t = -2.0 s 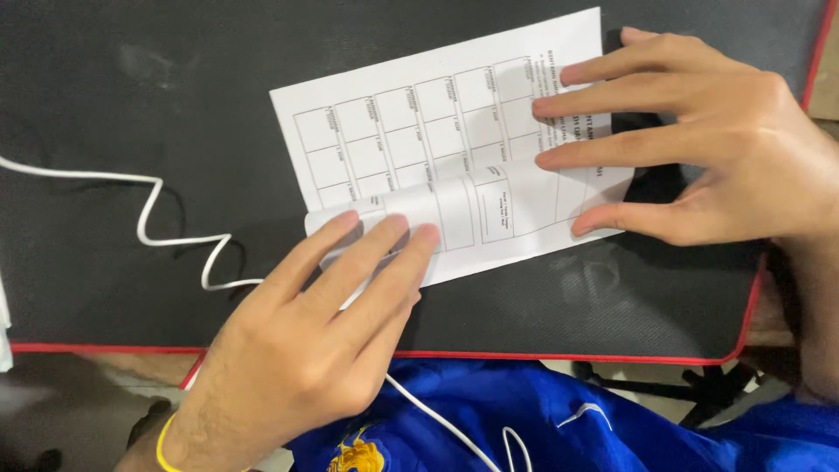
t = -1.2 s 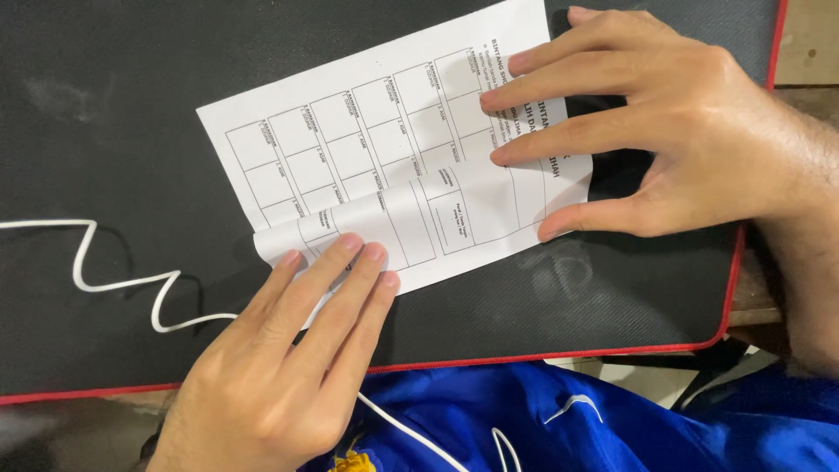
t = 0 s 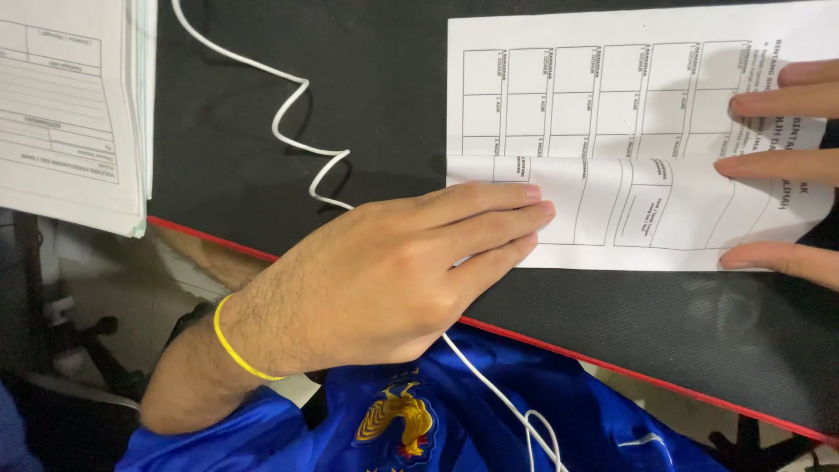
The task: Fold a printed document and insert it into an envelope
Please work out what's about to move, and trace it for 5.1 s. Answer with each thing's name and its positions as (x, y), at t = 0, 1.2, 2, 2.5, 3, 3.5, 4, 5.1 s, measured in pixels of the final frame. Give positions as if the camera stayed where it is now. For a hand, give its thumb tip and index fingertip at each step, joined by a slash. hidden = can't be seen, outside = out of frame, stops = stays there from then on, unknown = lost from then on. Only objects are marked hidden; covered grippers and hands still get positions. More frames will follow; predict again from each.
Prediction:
printed paper document: (636, 142) (637, 145) (637, 147) (632, 151) (627, 153) (630, 150) (629, 148) (615, 162)
left hand: (483, 258)/(528, 234) (516, 239)/(579, 231) (522, 254)/(573, 234) (556, 269)/(529, 277) (561, 262)/(603, 240) (566, 279)/(623, 239) (584, 284)/(596, 250) (532, 251)/(529, 209)
right hand: (737, 259)/(727, 157) (729, 255)/(731, 174) (732, 262)/(730, 173) (734, 257)/(716, 175) (732, 227)/(648, 203) (733, 215)/(629, 174) (722, 247)/(651, 167) (738, 282)/(771, 188)

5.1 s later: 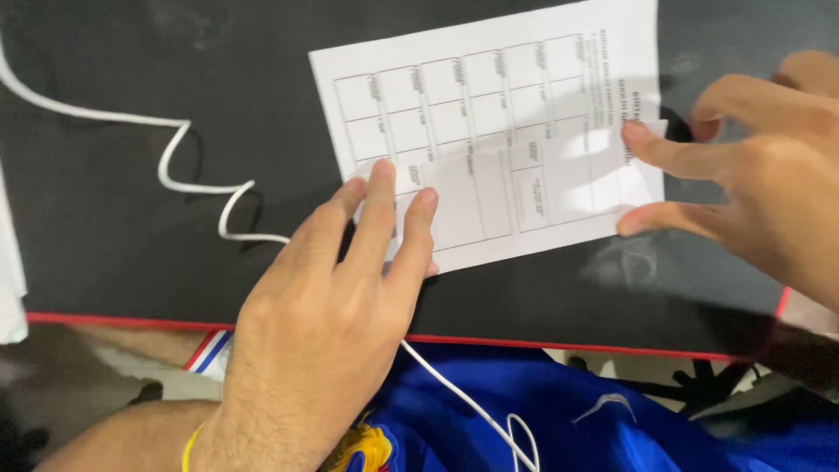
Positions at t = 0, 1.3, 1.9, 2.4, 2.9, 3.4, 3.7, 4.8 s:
printed paper document: (498, 142) (500, 142) (505, 135) (502, 138) (513, 146) (628, 167) (569, 214) (563, 178)
left hand: (435, 239)/(421, 199) (383, 245)/(427, 150) (397, 263)/(389, 155) (415, 198)/(350, 79) (395, 185)/(374, 58) (394, 226)/(423, 309) (410, 257)/(409, 268) (568, 134)/(547, 113)
right hand: (633, 228)/(637, 139) (626, 206)/(568, 126) (641, 223)/(672, 111) (652, 133)/(690, 78) unknown

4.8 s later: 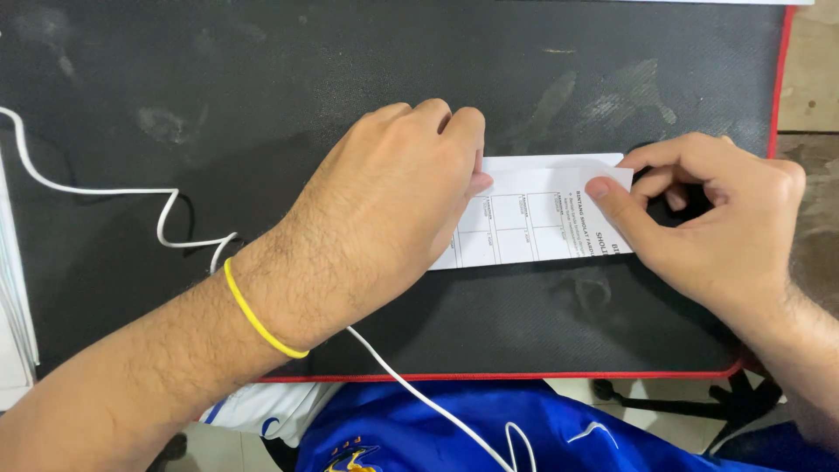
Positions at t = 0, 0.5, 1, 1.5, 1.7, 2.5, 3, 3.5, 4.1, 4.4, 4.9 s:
printed paper document: (492, 214) (490, 223) (487, 203) (487, 187) (492, 187) (500, 183) (497, 184) (496, 207) (508, 215) (470, 173) (501, 214)
left hand: (484, 176)/(460, 160) (498, 195)/(460, 172) (495, 166)/(458, 162) (566, 223)/(546, 175) (532, 209)/(540, 178) (543, 205)/(553, 164) (546, 199)/(553, 157) (494, 196)/(509, 155) (452, 204)/(463, 163) stops
right hand: (602, 172)/(625, 169) (602, 199)/(621, 176) (590, 231)/(604, 192) (602, 207)/(603, 171) (600, 204)/(612, 171) (612, 207)/(633, 164) (608, 211)/(636, 156) (597, 261)/(594, 209) (624, 282)/(616, 218) unknown

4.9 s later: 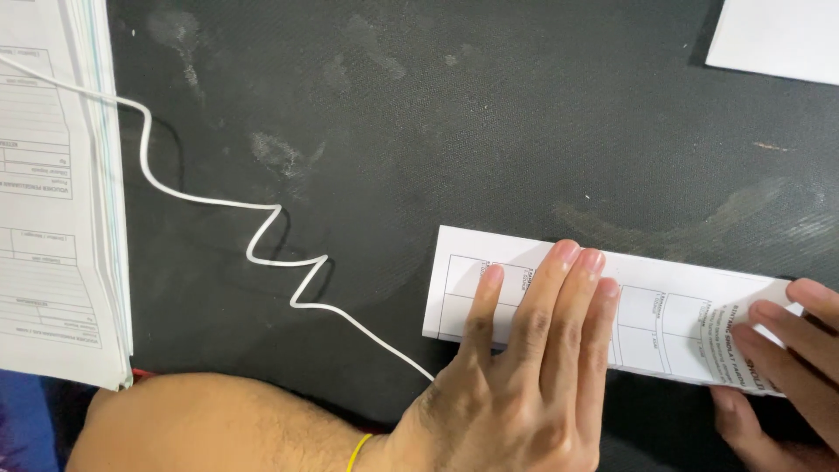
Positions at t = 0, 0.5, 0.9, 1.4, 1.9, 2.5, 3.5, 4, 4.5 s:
printed paper document: (616, 312) (603, 315) (608, 312) (608, 317) (604, 316) (600, 322) (607, 311) (608, 321) (614, 318)
left hand: (595, 353)/(611, 283) (588, 357)/(606, 288) (584, 395)/(618, 294) (560, 374)/(644, 311) (565, 374)/(638, 306) (561, 400)/(629, 310) (560, 385)/(642, 311) (544, 382)/(635, 320) (568, 449)/(569, 363)
right hand: (727, 393)/(743, 329) (686, 399)/(730, 337) (666, 395)/(743, 337) (705, 377)/(762, 352) (709, 386)/(759, 355) (584, 429)/(596, 376) (795, 442)/(775, 408) (646, 422)/(667, 388) (638, 410)/(667, 384)

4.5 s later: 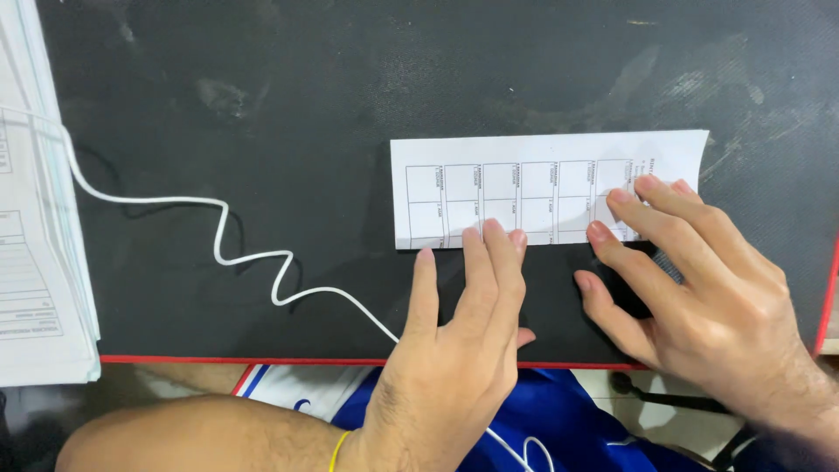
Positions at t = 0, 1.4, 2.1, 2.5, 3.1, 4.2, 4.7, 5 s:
printed paper document: (545, 190) (547, 191) (552, 187) (551, 191) (549, 190) (658, 258) (537, 167) (503, 221)
left hand: (536, 326)/(515, 230) (476, 312)/(418, 242) (478, 308)/(436, 235) (479, 312)/(429, 239) (475, 296)/(432, 238) (452, 283)/(470, 276) (436, 256)/(405, 239) unknown
right hand: (583, 266)/(600, 234) (584, 261)/(596, 242) (503, 353)/(510, 232) (637, 278)/(644, 253) (715, 259)/(705, 253) unknown

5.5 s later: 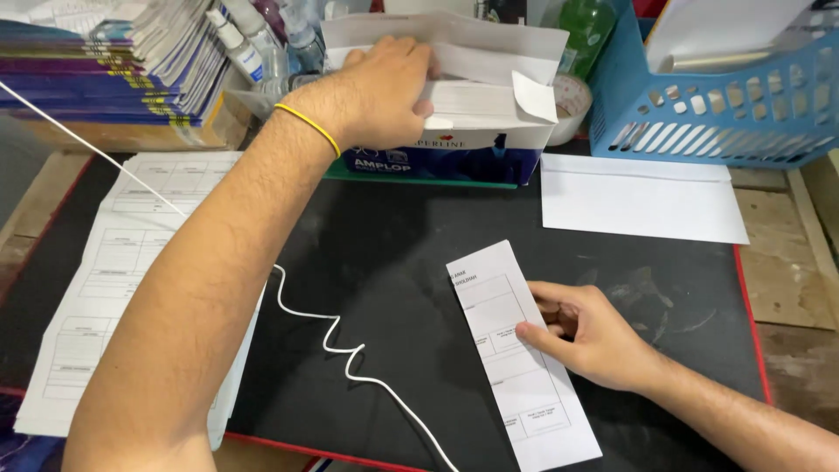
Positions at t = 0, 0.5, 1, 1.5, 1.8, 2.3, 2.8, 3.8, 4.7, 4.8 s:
printed paper document: (522, 358) (512, 347) (511, 346) (513, 345) (518, 349) (594, 374) (637, 379) (637, 379) (639, 296) (615, 318)
white envelope: hidden hidden (466, 47) (460, 44) outside (503, 339) (506, 354) (476, 339) (477, 381) (474, 380)
left hand: (426, 109)/(426, 82) (426, 107)/(430, 87) (434, 59)/(419, 12) outside/(428, 7) outside (504, 314)/(514, 264) (488, 299)/(493, 287) (526, 373)/(495, 320) (498, 358)/(511, 373) (494, 353)/(504, 377)
right hand: (516, 327)/(492, 294) (515, 325)/(489, 295) (513, 327)/(489, 294) (513, 326)/(490, 297) (517, 322)/(498, 310) (563, 286)/(539, 228) (592, 288)/(565, 320) (534, 326)/(529, 347) (616, 273)/(588, 212) (574, 292)/(552, 247)

